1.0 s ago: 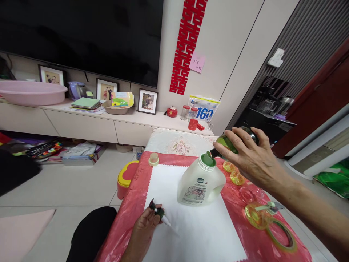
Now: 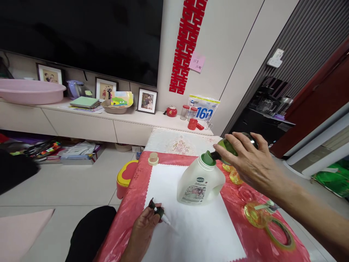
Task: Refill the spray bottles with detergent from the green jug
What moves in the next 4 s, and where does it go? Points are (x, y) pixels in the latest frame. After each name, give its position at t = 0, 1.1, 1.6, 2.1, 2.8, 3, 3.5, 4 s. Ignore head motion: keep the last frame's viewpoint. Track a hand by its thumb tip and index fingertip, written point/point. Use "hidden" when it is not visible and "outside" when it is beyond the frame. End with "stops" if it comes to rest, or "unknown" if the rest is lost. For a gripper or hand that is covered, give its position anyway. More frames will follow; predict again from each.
dark green round bottle: (231, 146) (194, 228) (186, 235) (182, 239) (182, 241) stops
black pump head with tube: (157, 210) (158, 203) (169, 216) stops
left hand: (159, 213)/(159, 205) (162, 210)/(160, 199) (175, 225)/(173, 214) (174, 228)/(172, 215) (176, 232)/(175, 214) (177, 230)/(172, 215) (178, 230)/(171, 215) (180, 233)/(171, 211)
right hand: (240, 154)/(219, 146) (199, 243)/(192, 209) (189, 250)/(185, 211) (183, 257)/(182, 214) outside/(182, 213) outside/(181, 214) outside/(181, 215) (174, 261)/(182, 212)

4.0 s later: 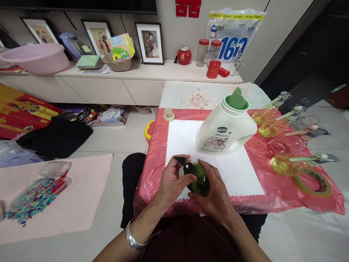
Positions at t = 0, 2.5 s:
dark green round bottle: (200, 180) (175, 98)
black pump head with tube: (185, 164) (175, 83)
left hand: (197, 176)/(188, 159) (171, 108)/(170, 104)
right hand: (193, 191)/(199, 160) (243, 180)/(240, 184)

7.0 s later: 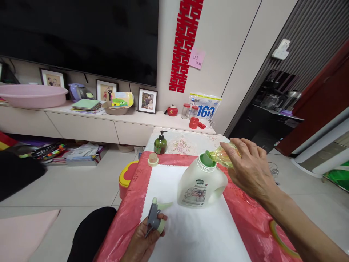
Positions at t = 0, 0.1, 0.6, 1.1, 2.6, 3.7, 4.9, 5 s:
clear yellow spray bottle: (226, 156) (226, 156) (227, 153) (228, 148) (227, 149) (210, 235) (190, 247) (190, 247)
grey and pale green spray head: (155, 217) (155, 217) (155, 217) (155, 217) (155, 216) (143, 206) (164, 228) (164, 228)
left hand: (159, 230)/(160, 217) (159, 229)/(160, 217) (159, 229)/(160, 217) (159, 229)/(160, 217) (159, 229)/(160, 217) (150, 217)/(148, 208) (176, 245)/(170, 227) (177, 245)/(170, 227)
right hand: (237, 162)/(224, 146) (238, 162)/(224, 145) (239, 157)/(225, 143) (244, 151)/(228, 139) (236, 152)/(222, 144) (216, 246)/(207, 217) (193, 261)/(189, 223) (193, 261)/(189, 223)

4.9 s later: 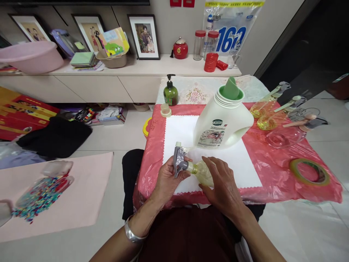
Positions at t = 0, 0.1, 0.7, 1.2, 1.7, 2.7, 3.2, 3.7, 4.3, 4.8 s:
clear yellow spray bottle: (204, 173) (204, 173) (204, 174) (203, 175) (203, 176) (200, 176) (199, 178) (199, 180) (198, 182) (198, 187)
grey and pale green spray head: (180, 161) (180, 161) (181, 163) (181, 162) (182, 163) (184, 161) (186, 159) stops
right hand: (207, 181)/(203, 158) (207, 181)/(204, 158) (205, 181)/(203, 158) (204, 182)/(203, 159) (202, 184)/(201, 160) (195, 185)/(198, 160) (193, 189)/(198, 160) (193, 189)/(197, 161) (191, 191)/(194, 164) (192, 199)/(191, 165)

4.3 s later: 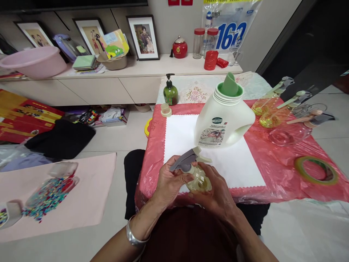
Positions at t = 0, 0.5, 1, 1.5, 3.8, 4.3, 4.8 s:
clear yellow spray bottle: (199, 181) (198, 186) (199, 185) (202, 185) (187, 95) stops
grey and pale green spray head: (185, 160) (187, 160) (187, 159) (191, 164) (189, 76) stops
left hand: (195, 177)/(188, 161) (192, 177)/(191, 163) (193, 176)/(187, 162) (193, 174)/(190, 160) (192, 74)/(189, 71) (193, 76)/(190, 71) (183, 117)/(188, 113)
right hand: (192, 191)/(194, 163) (193, 199)/(192, 164) (192, 196)/(192, 163) (197, 190)/(196, 164) unknown

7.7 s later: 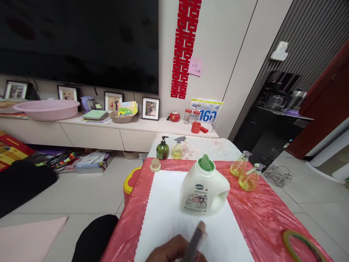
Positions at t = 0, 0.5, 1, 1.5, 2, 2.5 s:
clear pink spray bottle: hidden hidden (241, 231) (235, 168) (228, 161) (227, 157)
grey and pink spray head: hidden hidden (150, 215) (152, 223) stops

